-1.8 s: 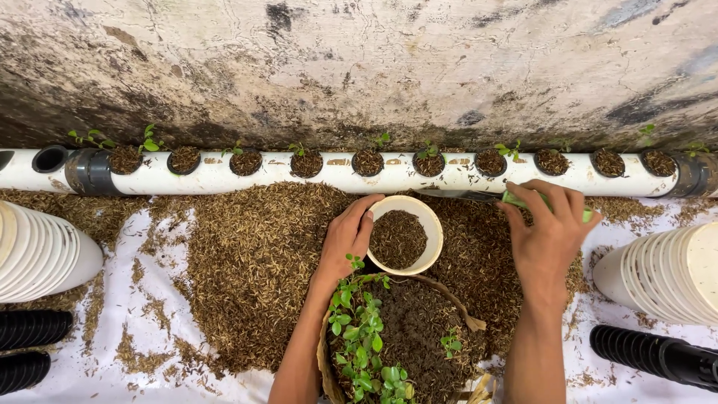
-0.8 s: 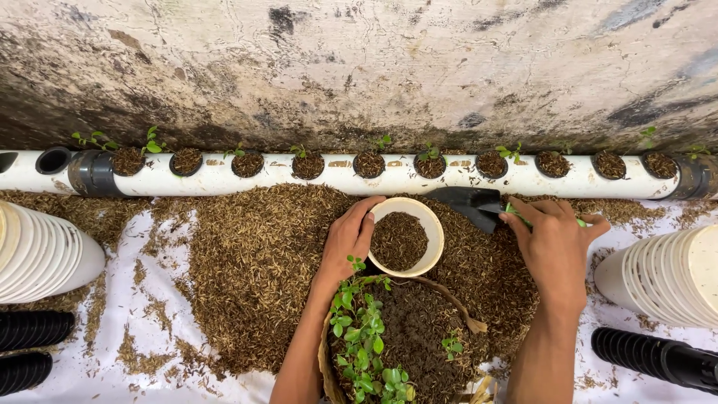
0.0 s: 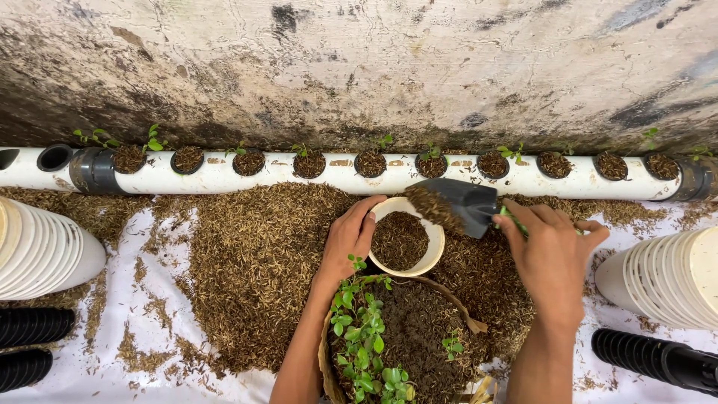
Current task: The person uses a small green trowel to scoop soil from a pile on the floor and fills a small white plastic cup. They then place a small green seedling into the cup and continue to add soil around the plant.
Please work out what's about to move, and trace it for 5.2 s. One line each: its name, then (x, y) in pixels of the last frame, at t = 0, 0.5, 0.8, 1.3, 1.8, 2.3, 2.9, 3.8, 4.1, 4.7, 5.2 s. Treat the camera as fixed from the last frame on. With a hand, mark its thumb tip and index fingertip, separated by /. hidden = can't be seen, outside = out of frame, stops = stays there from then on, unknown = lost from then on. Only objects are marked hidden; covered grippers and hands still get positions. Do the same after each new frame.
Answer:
small trowel with green handle and black blade: (491, 209) (496, 189) (489, 211) (436, 219) (446, 221) (455, 221) (450, 226) (425, 234) (430, 239) (435, 242) (446, 224)
right hand: (495, 219)/(505, 201) (505, 198)/(500, 193) (480, 211)/(475, 199) (432, 220)/(435, 223) (444, 216)/(451, 230) (455, 223)/(453, 223) (449, 228)/(454, 237) (424, 238)/(420, 236) (430, 238)/(429, 240) (438, 243)/(439, 246) (442, 233)/(442, 217)

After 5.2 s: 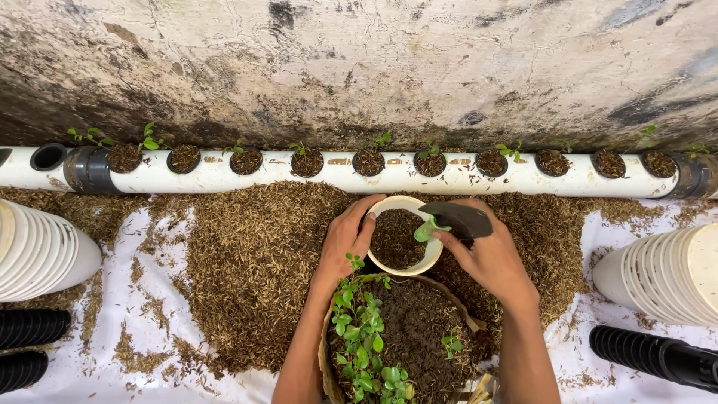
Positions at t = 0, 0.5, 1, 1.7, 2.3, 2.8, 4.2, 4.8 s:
small trowel with green handle and black blade: (444, 221) (524, 208) (518, 284) (598, 255) (570, 244) (563, 244) (520, 221) (514, 198)
right hand: (440, 230)/(440, 214) (534, 219)/(542, 213) (537, 303)/(553, 273) (604, 280)/(624, 254) (586, 267)/(590, 238) (580, 266)/(579, 248) (532, 232)/(536, 217) (519, 203)/(528, 184)

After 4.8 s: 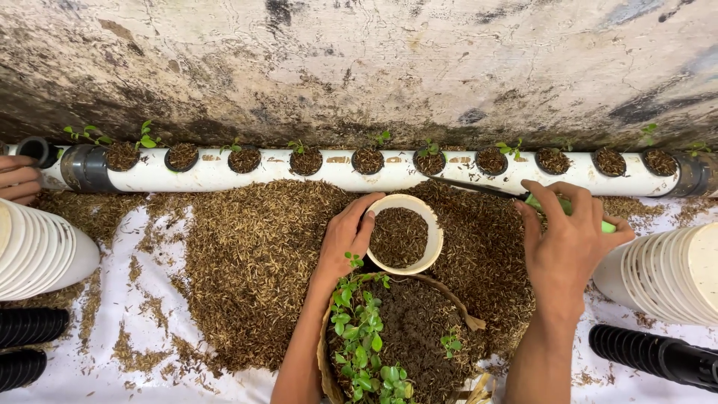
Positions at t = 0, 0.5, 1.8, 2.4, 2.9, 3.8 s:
small trowel with green handle and black blade: (514, 196) (518, 201) (511, 208) (513, 213) (482, 202) (447, 216)
right hand: (520, 202)/(528, 183) (534, 208)/(523, 194) (517, 216)/(519, 199) (518, 222)/(528, 213) (492, 212)/(496, 203) (438, 221)/(439, 212)

